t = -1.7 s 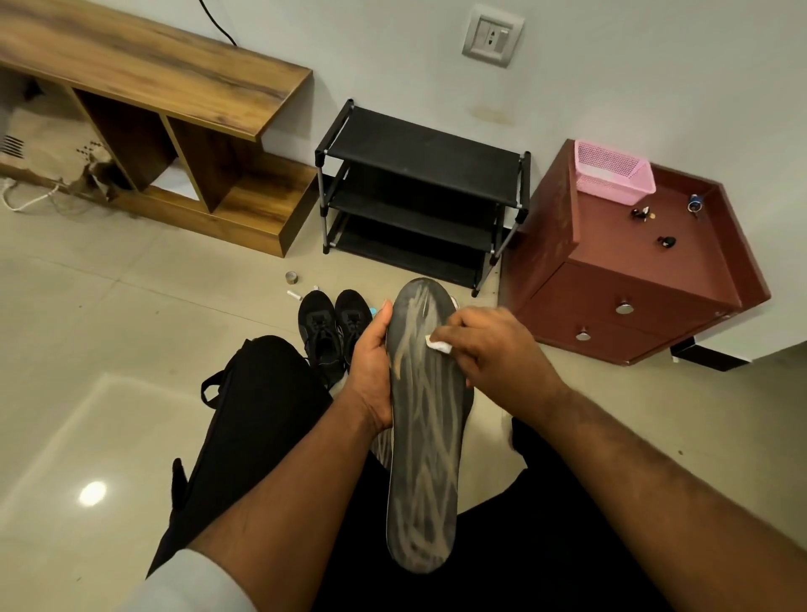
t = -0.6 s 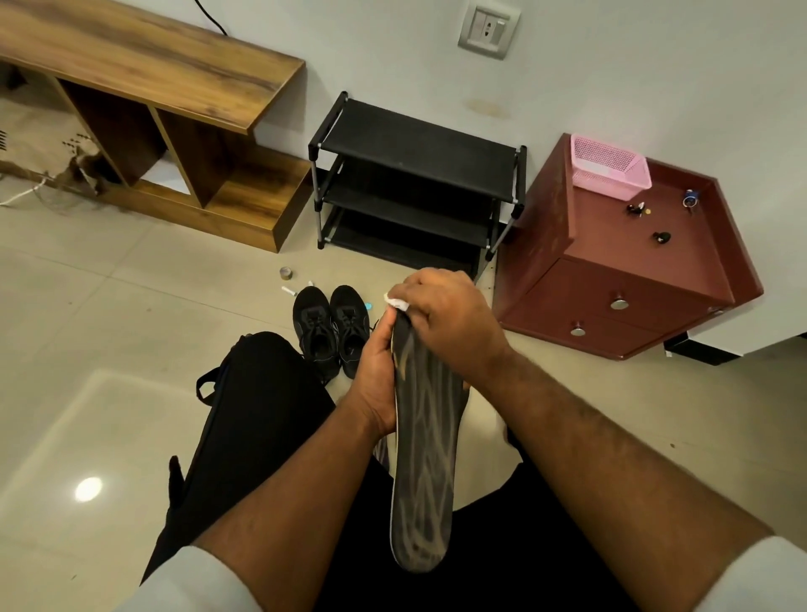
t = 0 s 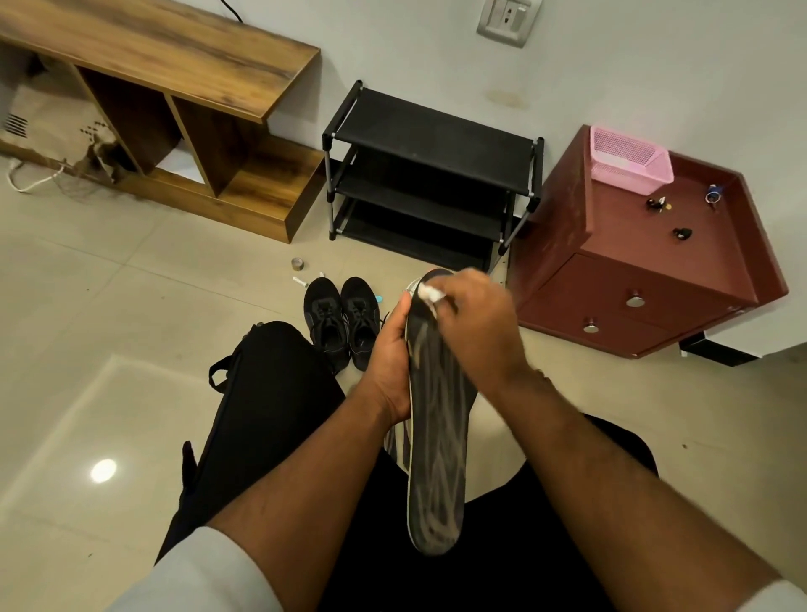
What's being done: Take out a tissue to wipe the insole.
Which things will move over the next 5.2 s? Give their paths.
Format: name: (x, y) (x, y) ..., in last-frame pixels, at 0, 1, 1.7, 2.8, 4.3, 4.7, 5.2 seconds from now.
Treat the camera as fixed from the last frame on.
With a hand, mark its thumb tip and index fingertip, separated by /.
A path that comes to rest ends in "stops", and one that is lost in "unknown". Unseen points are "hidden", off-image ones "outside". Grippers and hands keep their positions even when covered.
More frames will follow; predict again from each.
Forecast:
folded white tissue: (431, 293) (455, 301) (408, 330) (422, 330) (401, 324) (412, 325) (409, 351)
left hand: (408, 295)/(462, 316) (395, 292)/(456, 306) (390, 294)/(452, 311) (391, 292)/(454, 309) (407, 301)/(451, 314) (412, 299)/(456, 313) (398, 300)/(450, 315)
right hand: (435, 290)/(426, 281) (450, 298)/(445, 296) (411, 326)/(399, 317) (427, 329)/(418, 325) (407, 316)/(397, 316) (415, 320)/(406, 316) (418, 348)/(404, 342)

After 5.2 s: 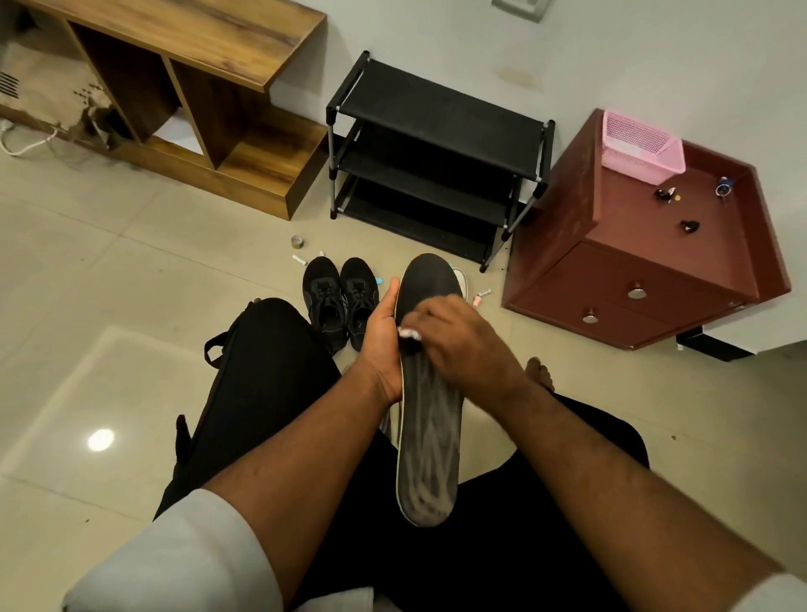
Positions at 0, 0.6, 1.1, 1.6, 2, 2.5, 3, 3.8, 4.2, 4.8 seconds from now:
black shoe insole: (430, 387) (423, 379) (422, 378) (422, 370) (420, 373) (421, 369) (422, 365) (426, 362) (428, 369) (427, 372)
folded white tissue: (410, 333) (422, 348) (432, 308) (433, 287) (433, 313) (435, 311) (418, 310) (431, 301) (432, 274) (422, 243)
left hand: (400, 282)/(452, 299) (393, 267)/(448, 296) (386, 270)/(443, 282) (380, 270)/(435, 285) (379, 266)/(439, 282) (380, 268)/(444, 280) (374, 264)/(437, 272) (377, 265)/(433, 272) (382, 270)/(437, 273) (396, 265)/(442, 270)
right hand: (419, 331)/(404, 324) (428, 350)/(416, 339) (434, 312)/(428, 303) (435, 283)/(428, 286) (435, 308)/(427, 307) (431, 306)/(433, 299) (419, 304)/(414, 300) (429, 296)/(425, 293) (436, 270)/(428, 265) (428, 238)/(418, 237)

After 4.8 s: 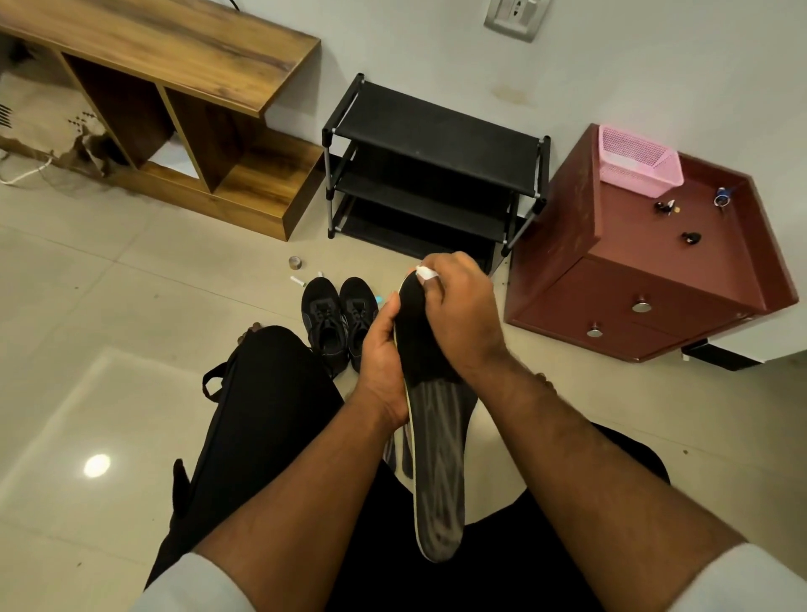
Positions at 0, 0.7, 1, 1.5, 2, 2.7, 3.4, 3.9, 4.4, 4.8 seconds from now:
black shoe insole: (436, 409) (424, 399) (427, 387) (409, 352) (415, 344) (410, 341) (401, 339) (421, 340) (419, 337) (421, 343)
folded white tissue: (426, 273) (439, 351) (478, 385) (459, 356) (430, 364) (426, 392) (421, 395) (423, 301) (415, 360) (415, 318)
left hand: (401, 296)/(448, 300) (387, 290)/(436, 300) (366, 286)/(424, 289) (360, 290)/(433, 303) (382, 294)/(447, 311) (379, 297)/(438, 315) (372, 297)/(429, 313) (398, 301)/(448, 306) (389, 301)/(456, 320) (396, 305)/(453, 316)
right hand: (432, 268)/(422, 266) (440, 349)/(432, 342) (474, 371)/(469, 368) (460, 339)/(459, 328) (438, 368)/(428, 350) (433, 387)/(423, 383) (427, 394)/(414, 385) (431, 294)/(423, 291) (417, 356)/(408, 349) (421, 315)/(409, 312)

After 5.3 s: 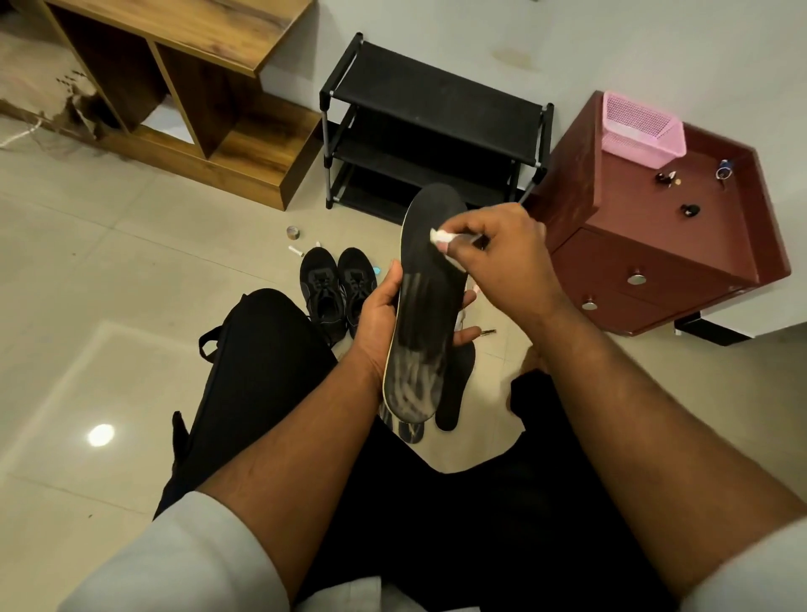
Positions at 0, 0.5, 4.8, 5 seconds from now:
black shoe insole: (427, 302) (423, 298) (429, 330) (454, 317)
folded white tissue: (445, 241) (416, 309) (476, 297) (505, 287)
right hand: (439, 233)/(432, 229) (408, 291)/(404, 285) (463, 287)/(460, 282) (491, 278)/(489, 271)

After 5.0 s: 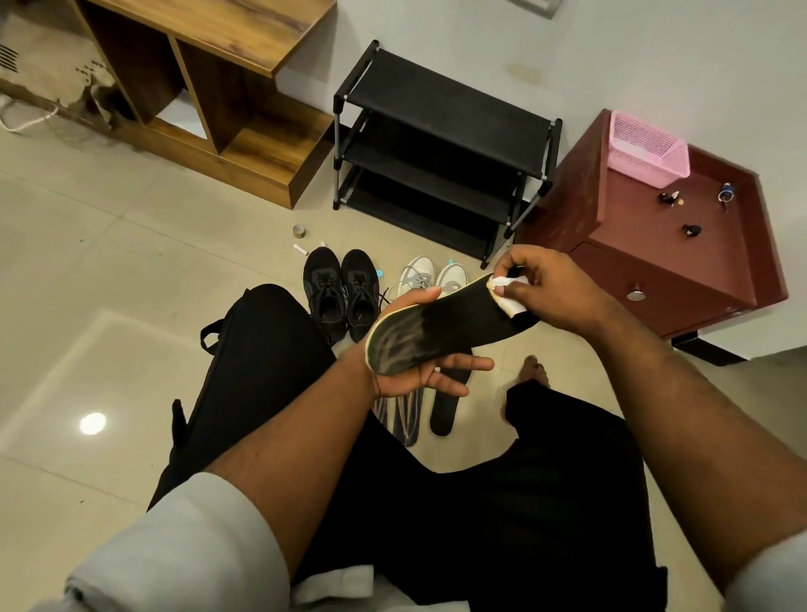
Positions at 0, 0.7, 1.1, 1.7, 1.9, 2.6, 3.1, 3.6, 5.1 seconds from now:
black shoe insole: (455, 322) (457, 298) (449, 296) (446, 290) (434, 287) (438, 280) (439, 284) (450, 291) (437, 282)
folded white tissue: (507, 295) (435, 321) (421, 345) (434, 329) (399, 358) (423, 336) (406, 362) (389, 362) (398, 353)
left hand: (458, 297)/(484, 315) (426, 290)/(459, 298) (422, 288)/(454, 297) (415, 287)/(448, 296) (411, 285)/(438, 285) (407, 284)/(439, 279) (414, 285)/(445, 283) (419, 289)/(446, 282) (412, 286)/(437, 281)
right hand: (494, 286)/(492, 278) (434, 322)/(428, 312) (421, 335)/(414, 325) (428, 322)/(426, 316) (399, 351)/(391, 344) (421, 335)/(416, 327) (406, 361)/(397, 352) (401, 370)/(390, 353) (404, 354)/(392, 341)

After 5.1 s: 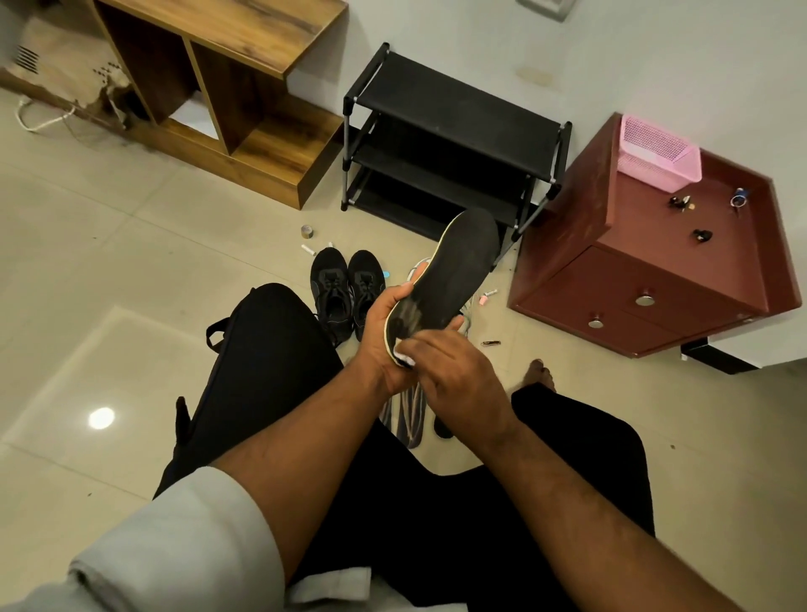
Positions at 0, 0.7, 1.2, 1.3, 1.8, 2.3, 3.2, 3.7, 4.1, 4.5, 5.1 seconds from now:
black shoe insole: (444, 284) (450, 284) (447, 282) (445, 282) (437, 274) (438, 266) (418, 273) (421, 275) (433, 268) (416, 261) (411, 269)
folded white tissue: (403, 353) (410, 347) (422, 347) (430, 337) (435, 366) (451, 303) (419, 362) (417, 346) (424, 309) (437, 375) (453, 354)
left hand: (418, 287)/(443, 283) (420, 290)/(453, 290) (411, 290)/(436, 268) (414, 289)/(443, 274) (413, 303)/(452, 279) (413, 269)/(474, 294) (396, 266)/(443, 288) (397, 272)/(457, 292) (406, 274)/(466, 295) (390, 258)/(448, 278) (378, 256)/(453, 282)
right hand: (410, 354)/(398, 342) (416, 352)/(408, 339) (428, 346)/(420, 336) (435, 338)/(426, 328) (424, 349)/(415, 340) (432, 300)/(427, 292) (408, 352)/(400, 341) (411, 340)/(400, 331) (425, 302)/(412, 298) (423, 363)/(416, 353) (422, 341)/(416, 337)

